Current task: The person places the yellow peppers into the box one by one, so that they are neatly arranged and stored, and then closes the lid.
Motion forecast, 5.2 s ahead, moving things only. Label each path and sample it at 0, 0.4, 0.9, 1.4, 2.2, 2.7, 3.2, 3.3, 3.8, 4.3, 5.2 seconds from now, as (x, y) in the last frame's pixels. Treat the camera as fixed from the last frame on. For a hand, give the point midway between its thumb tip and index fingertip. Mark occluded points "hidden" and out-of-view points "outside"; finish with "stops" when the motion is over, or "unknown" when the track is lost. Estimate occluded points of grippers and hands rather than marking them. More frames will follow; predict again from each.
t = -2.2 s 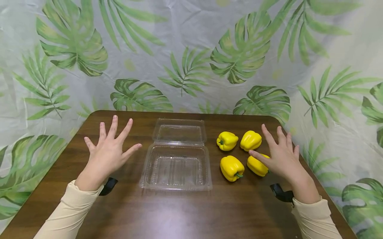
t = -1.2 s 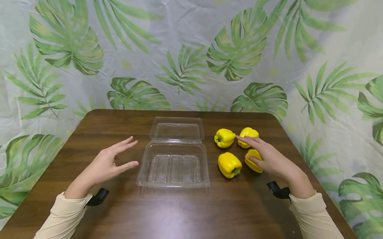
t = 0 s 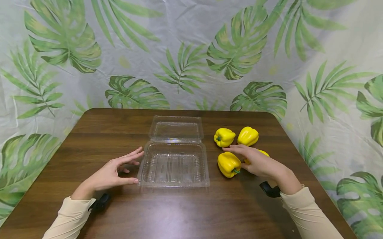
yellow bell pepper: (229, 165) (229, 165) (229, 165) (230, 167) (227, 169) (226, 168) (225, 166) (225, 165) (227, 160) (225, 150) (199, 144)
right hand: (235, 157) (233, 158) (234, 162) (236, 166) (231, 166) (227, 166) (226, 163) (225, 163) (227, 158) (226, 149) (201, 142)

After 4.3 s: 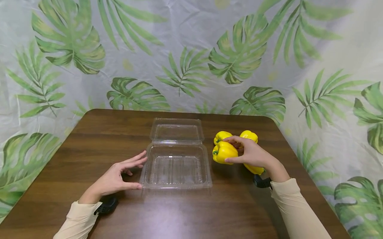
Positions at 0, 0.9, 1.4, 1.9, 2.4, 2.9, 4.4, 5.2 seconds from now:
yellow bell pepper: (225, 153) (200, 146) (189, 146) (179, 148) (171, 153) (166, 158) (162, 160) (163, 157)
right hand: (226, 151) (202, 144) (190, 144) (180, 146) (172, 150) (167, 155) (162, 157) (162, 155)

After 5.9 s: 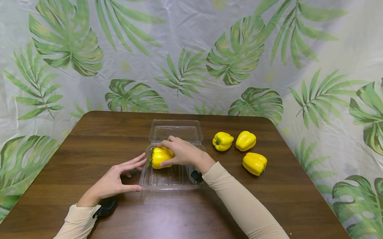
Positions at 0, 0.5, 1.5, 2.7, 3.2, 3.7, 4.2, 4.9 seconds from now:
right hand: (162, 155) (172, 152) (222, 149) (252, 155) (254, 156) (259, 158) (263, 162) (262, 163)

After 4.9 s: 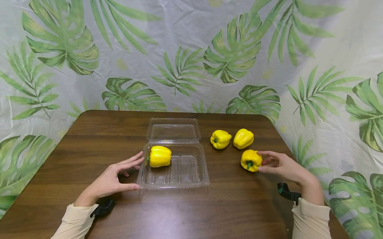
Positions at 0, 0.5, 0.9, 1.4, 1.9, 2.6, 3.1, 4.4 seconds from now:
yellow bell pepper: (251, 161) (251, 160) (251, 160) (251, 160) (251, 160) (251, 162) (251, 162) (238, 149)
right hand: (260, 160) (263, 156) (259, 157) (255, 158) (253, 158) (252, 158) (250, 158) (238, 146)

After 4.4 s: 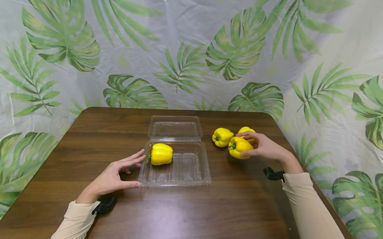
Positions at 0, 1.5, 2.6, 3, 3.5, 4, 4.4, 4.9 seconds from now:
yellow bell pepper: (241, 148) (214, 142) (197, 144) (191, 147) (187, 151) (184, 154) stops
right hand: (240, 145) (213, 140) (195, 142) (189, 145) (184, 150) (182, 154) stops

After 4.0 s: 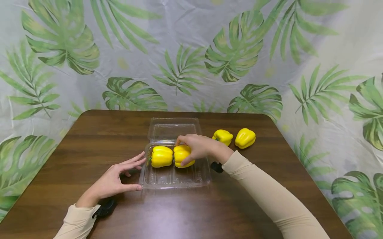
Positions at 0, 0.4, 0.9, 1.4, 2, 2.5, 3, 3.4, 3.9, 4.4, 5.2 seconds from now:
right hand: (182, 155) (181, 158) (184, 156) (183, 156) (183, 155) (183, 154) (193, 144) (208, 135) (219, 132) (222, 135) (221, 137)

